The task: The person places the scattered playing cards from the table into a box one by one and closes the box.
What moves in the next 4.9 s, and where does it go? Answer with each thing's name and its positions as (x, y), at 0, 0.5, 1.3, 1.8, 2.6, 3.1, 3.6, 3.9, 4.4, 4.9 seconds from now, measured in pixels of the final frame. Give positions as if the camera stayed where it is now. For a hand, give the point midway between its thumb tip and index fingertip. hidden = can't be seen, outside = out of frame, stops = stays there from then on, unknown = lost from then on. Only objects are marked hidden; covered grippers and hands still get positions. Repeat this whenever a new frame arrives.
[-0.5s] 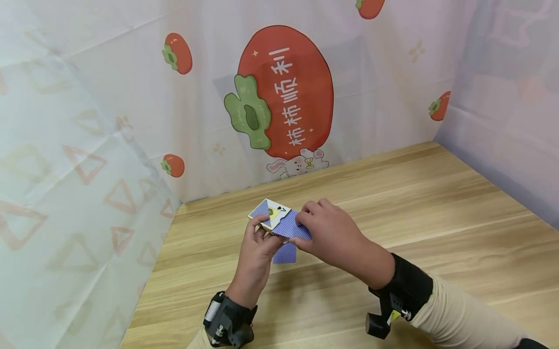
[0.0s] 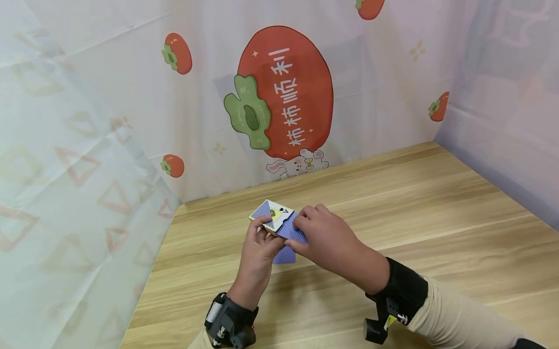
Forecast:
blue-backed playing card: (285, 253) (285, 253) (285, 253) (281, 255) (310, 280) (325, 282) (332, 290) (325, 293) (325, 333) (303, 273)
right hand: (288, 240) (289, 230) (299, 227) (273, 250) (309, 280) (332, 278) (338, 285) (329, 292) (328, 331) (308, 275)

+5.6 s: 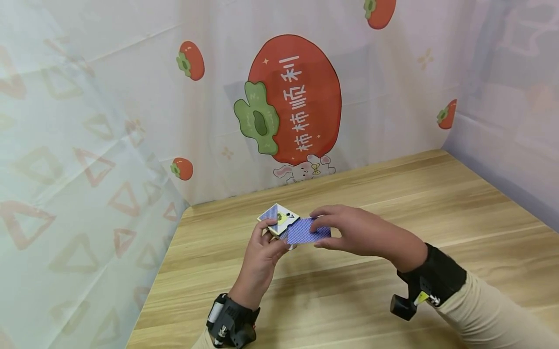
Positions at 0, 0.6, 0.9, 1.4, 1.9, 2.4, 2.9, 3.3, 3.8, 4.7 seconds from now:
playing card box: (279, 219) (273, 218) (276, 219) (281, 219) (288, 220) (303, 237) (300, 244) (299, 243) (299, 242) (318, 257)
blue-backed playing card: (307, 231) (295, 227) (293, 231) hidden hidden hidden hidden hidden hidden hidden
left hand: (278, 231) (274, 228) (276, 230) (281, 233) (289, 235) (289, 232) (295, 234) (293, 234) (290, 231) (307, 250)
right hand: (310, 243) (294, 239) (287, 241) (289, 227) (296, 225) (305, 229) (291, 220) (292, 219) (292, 228) (316, 252)

